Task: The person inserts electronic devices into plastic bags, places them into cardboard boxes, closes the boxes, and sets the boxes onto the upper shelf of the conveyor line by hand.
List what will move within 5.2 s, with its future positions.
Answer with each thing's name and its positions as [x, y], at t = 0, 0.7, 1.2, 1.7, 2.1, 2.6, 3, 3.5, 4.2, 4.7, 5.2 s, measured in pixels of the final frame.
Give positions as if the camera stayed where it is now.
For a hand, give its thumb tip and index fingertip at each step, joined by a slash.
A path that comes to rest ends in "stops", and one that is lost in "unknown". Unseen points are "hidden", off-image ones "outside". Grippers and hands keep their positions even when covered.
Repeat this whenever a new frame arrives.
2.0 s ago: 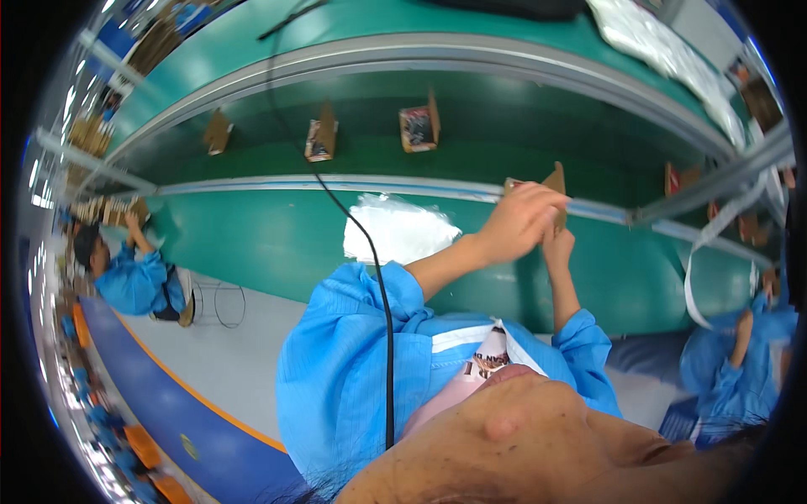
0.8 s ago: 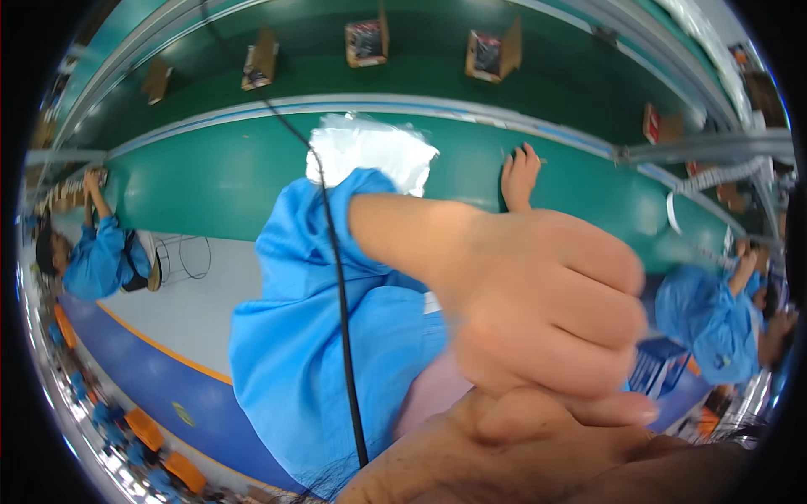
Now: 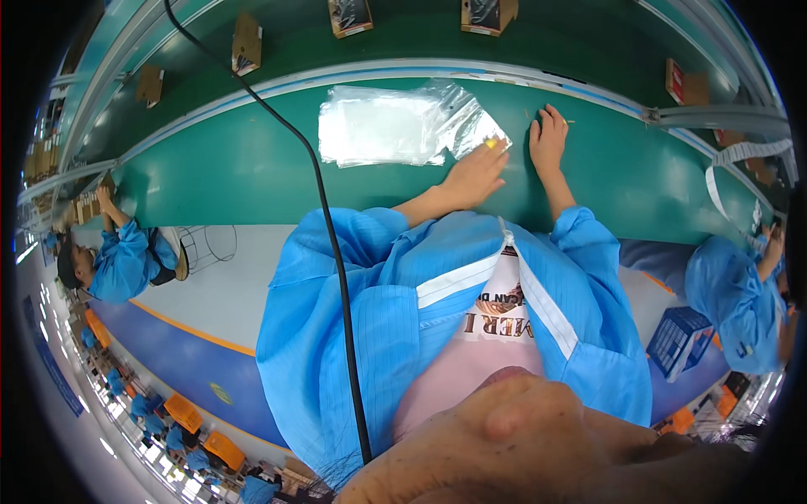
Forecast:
brown cardboard box: [686, 83] [686, 83] [686, 83] [686, 83] [686, 83] [686, 83] [686, 83] [686, 83] [647, 61] [580, 152] [635, 152]
red and black handheld device: [675, 82] [675, 82] [675, 82] [675, 82] [675, 82] [675, 82] [675, 82] [675, 82] [633, 61] [605, 95] [567, 140]
clear plastic bag: [472, 122] [456, 124] [456, 123] [441, 113] [482, 124] [496, 107] [492, 112] [502, 111] [491, 112] [495, 115] [501, 110]
left hand: [501, 183]/[506, 152] [432, 91]/[422, 82] [438, 88]/[430, 84] [417, 81]/[396, 98] [461, 112]/[463, 103] [510, 135]/[507, 133] [508, 125]/[504, 128] [513, 143]/[511, 137] [516, 144]/[512, 140] [517, 144]/[520, 133] [511, 138]/[517, 132]
right hand: [538, 122]/[542, 111] [470, 109]/[482, 88] [458, 98]/[460, 96] [466, 96]/[473, 99] [498, 98]/[510, 99] [540, 135]/[549, 133] [519, 134]/[530, 127] [590, 118]/[592, 118] [640, 78]/[639, 81] [597, 170]/[601, 151] [624, 177]/[618, 186]

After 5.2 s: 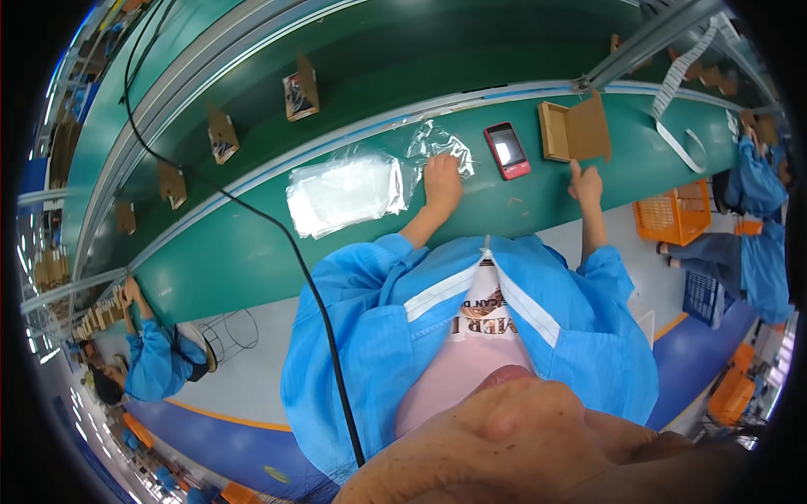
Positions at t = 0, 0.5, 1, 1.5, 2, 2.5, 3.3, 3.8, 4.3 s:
brown cardboard box: [572, 130] [572, 130] [572, 130] [572, 130] [572, 130] [572, 130] [498, 137] [502, 138] [503, 132]
red and black handheld device: [507, 150] [500, 158] [474, 179] [471, 171] [482, 172] [440, 140] [496, 140] [498, 142] [503, 134]
clear plastic bag: [439, 147] [453, 154] [431, 150] [451, 154] [483, 170] [457, 148] [497, 135] [502, 141] [506, 134]
left hand: [456, 170]/[459, 162] [454, 177]/[453, 173] [442, 165]/[443, 167] [468, 189]/[474, 177] [476, 206]/[475, 193] [440, 144]/[440, 134] [487, 154]/[475, 138] [487, 150]/[490, 132] [490, 165]/[489, 157]
right hand: [576, 160]/[576, 171] [487, 148]/[498, 118] [495, 191]/[495, 183] [492, 182]/[482, 193] [485, 189]/[479, 192] [576, 175]/[586, 176] [519, 156]/[520, 153] stops

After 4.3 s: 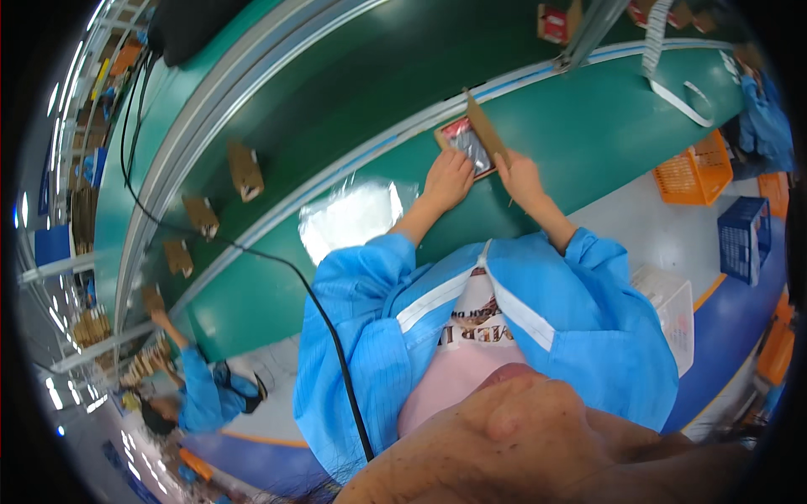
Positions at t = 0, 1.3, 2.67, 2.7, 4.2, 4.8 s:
brown cardboard box: [472, 141] [336, 123] stops
brown cardboard box: [559, 21] [559, 21] [512, 100] [513, 110] [541, 123] [541, 123]
red and black handheld device: [467, 146] [340, 118] stops
red and black handheld device: [552, 24] [552, 24] hidden hidden [466, 165] [461, 196]
clear plastic bag: [467, 146] [340, 118] stops
left hand: [471, 175]/[469, 168] [457, 191]/[453, 170] [460, 199]/[456, 178] [460, 199]/[456, 177] [437, 214]/[434, 203] [439, 201]/[435, 200]
right hand: [498, 157]/[500, 156] [514, 231]/[518, 212] [534, 123]/[528, 105] [533, 131]/[526, 112] [470, 159]/[472, 125] [499, 192]/[498, 187]

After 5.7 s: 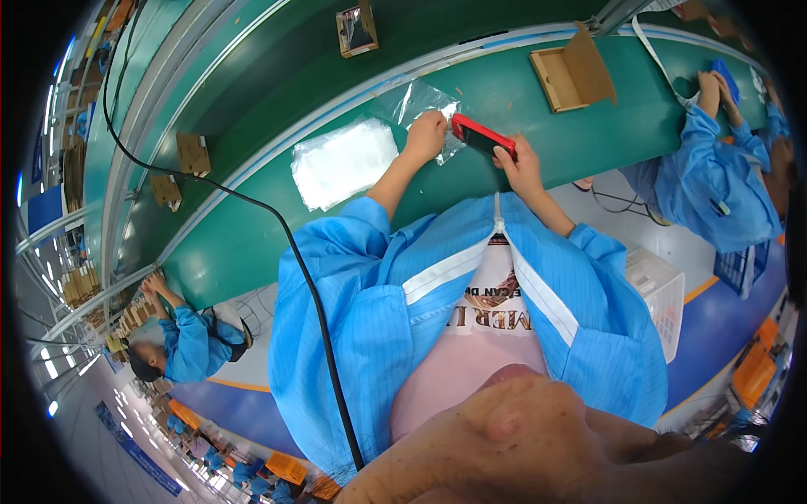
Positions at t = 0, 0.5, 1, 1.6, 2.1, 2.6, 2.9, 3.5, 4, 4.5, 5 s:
brown cardboard box: [570, 74] [570, 74] [570, 74] [570, 74] [570, 74] [499, 83] [502, 88] [498, 62] [429, 11] stops
brown cardboard box: outside outside outside outside outside outside outside outside outside outside [544, 38]
red and black handheld device: [484, 137] [460, 135] [455, 120] [455, 103] [424, 72] [497, 105] [488, 93] [487, 71] [423, 15] stops
red and black handheld device: outside outside outside outside outside outside outside outside outside outside [532, 43]
clear plastic bag: [425, 111] [426, 115] [447, 117] [455, 111] [433, 81] [494, 105] [486, 93] [487, 71] [423, 15] stops
clear plastic bag: hidden hidden hidden hidden [478, 93] [478, 93] [478, 93] [461, 72] [460, 68] [478, 60] [488, 76]
left hand: [448, 126]/[445, 125] [431, 114]/[432, 116] [463, 115]/[463, 116] [441, 108]/[450, 113] [436, 74]/[430, 66] [504, 106]/[503, 90] [487, 94]/[469, 73] [460, 122]/[451, 106] [449, 141]/[446, 139] stops
right hand: [502, 147]/[505, 143] [480, 151]/[493, 145] [484, 125]/[482, 121] [481, 122]/[479, 102] [590, 121]/[602, 121] [529, 104]/[528, 97] [527, 102]/[528, 98] [526, 68]/[524, 67] [523, 13]/[540, 14] outside/[591, 5] [543, 62]/[533, 59]

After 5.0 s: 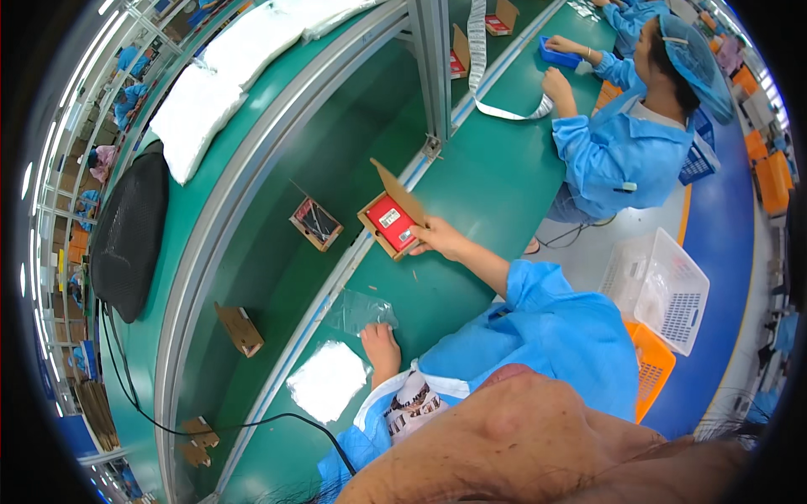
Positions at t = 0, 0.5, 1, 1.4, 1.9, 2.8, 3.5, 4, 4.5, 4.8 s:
brown cardboard box: [393, 218] [405, 273] [446, 218] [446, 218] [446, 218] [446, 218] [406, 267] [372, 299] [355, 297] [300, 217]
red and black handheld device: [391, 223] [407, 243] [421, 261] [416, 267] [400, 320] [381, 309] [364, 293] [380, 290] [367, 291] [311, 212]
clear plastic bag: [362, 312] [353, 335] [349, 340] [350, 340] [340, 340] [360, 340] [354, 314] [369, 301] [361, 297] [309, 213]
left hand: [392, 326]/[389, 324] [399, 325]/[394, 324] [398, 326]/[392, 326] [398, 325]/[393, 324] [376, 319]/[378, 318] [372, 320]/[382, 319] [374, 286]/[363, 276] [392, 287]/[371, 281] [379, 296]/[363, 282] [380, 293]/[362, 283]
right hand: [414, 221]/[407, 220] [446, 255]/[428, 240] [464, 254]/[474, 252] [407, 268]/[394, 239] [421, 318]/[423, 308] [405, 314]/[399, 311] [445, 245]/[449, 243] [414, 278]/[415, 273] [404, 261]/[407, 259] [349, 198]/[359, 188]

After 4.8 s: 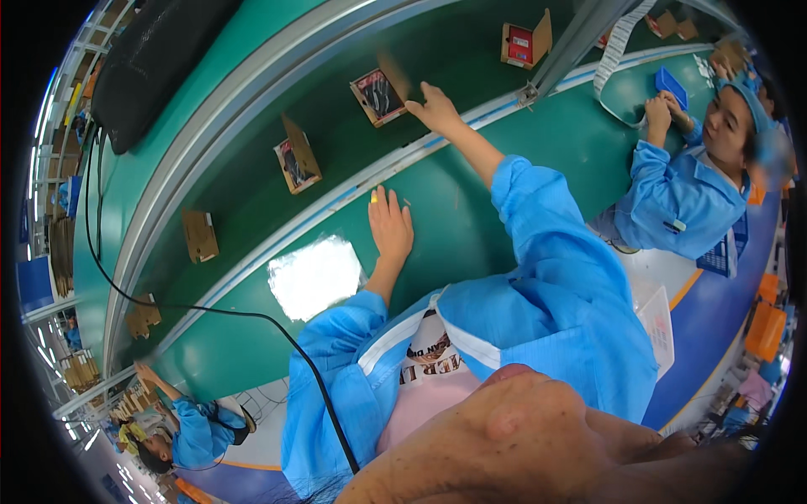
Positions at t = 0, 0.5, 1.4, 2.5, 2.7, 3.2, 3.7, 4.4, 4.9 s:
brown cardboard box: [382, 92] [254, 216] stops
brown cardboard box: [526, 42] [523, 43] [444, 202] [501, 155] stops
red and black handheld device: [378, 96] [244, 238] stops
red and black handheld device: [518, 44] [509, 47] hidden [446, 203] stops
clear plastic bag: [378, 96] [244, 238] stops
clear plastic bag: hidden hidden hidden [362, 249] [362, 246] [349, 240] [351, 239] [358, 233] [360, 222]
left hand: [404, 209]/[390, 192] [401, 211]/[387, 197] [402, 203]/[388, 193] [379, 249]/[354, 236] [372, 250]/[351, 232] [359, 245]/[351, 242] [376, 241]/[374, 242] [371, 230]/[375, 232] [388, 239]/[385, 234]
right hand: [413, 101]/[426, 96] [518, 60]/[521, 65] [481, 195]/[470, 174] [437, 202]/[441, 185] [405, 235]/[399, 213] [386, 255]/[378, 231] [381, 233]/[386, 234] [389, 222]/[393, 239] [424, 190]/[426, 161]

